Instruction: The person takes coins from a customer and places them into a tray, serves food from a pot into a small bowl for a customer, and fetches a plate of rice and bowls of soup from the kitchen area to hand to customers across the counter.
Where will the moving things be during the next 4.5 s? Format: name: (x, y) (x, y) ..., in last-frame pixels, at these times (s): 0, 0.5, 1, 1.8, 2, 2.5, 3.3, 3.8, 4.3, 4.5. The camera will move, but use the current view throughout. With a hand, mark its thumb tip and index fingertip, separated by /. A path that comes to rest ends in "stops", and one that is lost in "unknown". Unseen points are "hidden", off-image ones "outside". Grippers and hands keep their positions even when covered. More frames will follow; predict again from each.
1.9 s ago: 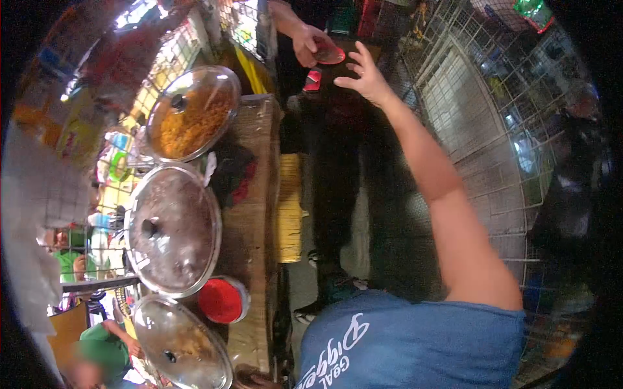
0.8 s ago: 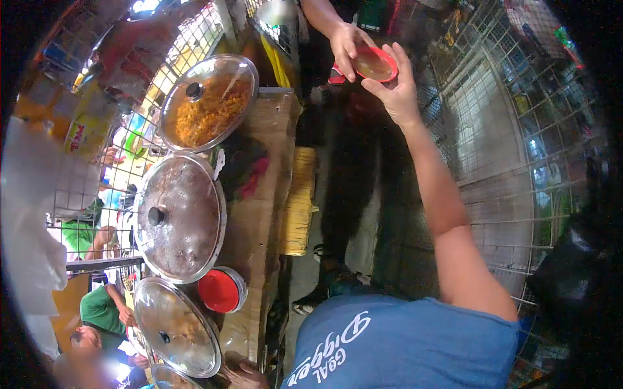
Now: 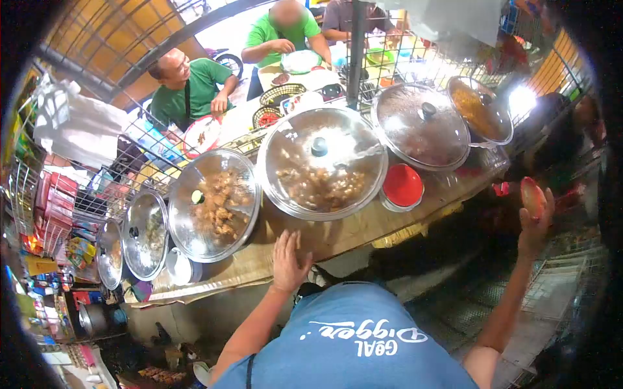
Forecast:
small red bowl of soup: (531, 197) (402, 128) (265, 74) (207, 90) (203, 91) (197, 93) (174, 106) (174, 106) (174, 106) hidden
left hand: (307, 255)/(292, 234) (260, 270)/(240, 254) (256, 259)/(235, 252) (256, 257)/(236, 252) (256, 258)/(238, 253) (257, 259)/(238, 254) (258, 262)/(241, 251) (264, 266)/(251, 252) (279, 269)/(262, 263) (286, 271)/(267, 266)
right hand: (524, 207)/(545, 189) (403, 149)/(427, 105) (277, 92)/(283, 48) (215, 102)/(218, 70) (211, 103)/(214, 71) (204, 105)/(207, 72) (354, 99)/(356, 66) (488, 231)/(485, 225) (475, 169)/(476, 158) (462, 163)/(464, 152)

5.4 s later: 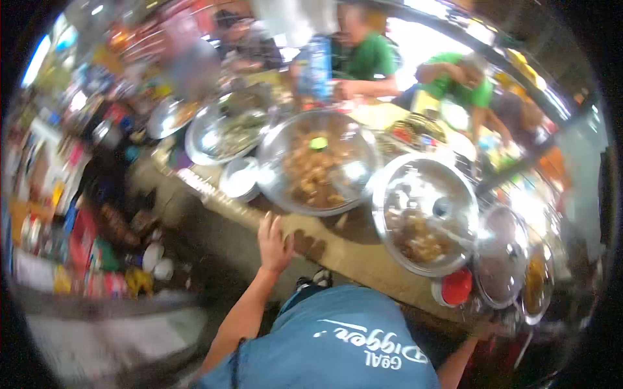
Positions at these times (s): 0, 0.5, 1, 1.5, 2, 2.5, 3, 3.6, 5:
left hand: (290, 235)/(278, 218) (311, 243)/(305, 221) (313, 246)/(313, 233) (327, 247)/(329, 237) stops

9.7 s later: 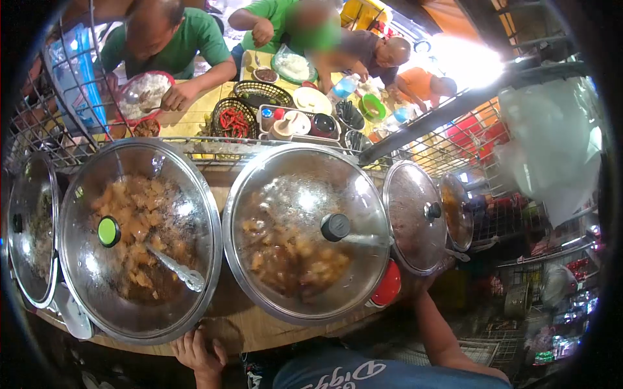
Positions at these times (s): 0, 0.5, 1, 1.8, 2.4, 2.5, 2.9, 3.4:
left hand: (212, 339)/(196, 327) (213, 339)/(198, 327) (213, 338)/(197, 325) (212, 338)/(192, 326) (207, 373)/(203, 364) (183, 381)/(182, 374) (166, 366)/(164, 358) (163, 375)/(157, 363)
right hand: (413, 265)/(427, 259) (415, 262)/(428, 256) (419, 265)/(431, 259) (427, 265)/(434, 260) (348, 340)/(347, 337) (307, 363)/(307, 359) (275, 358)/(270, 353) (273, 362)/(274, 347)

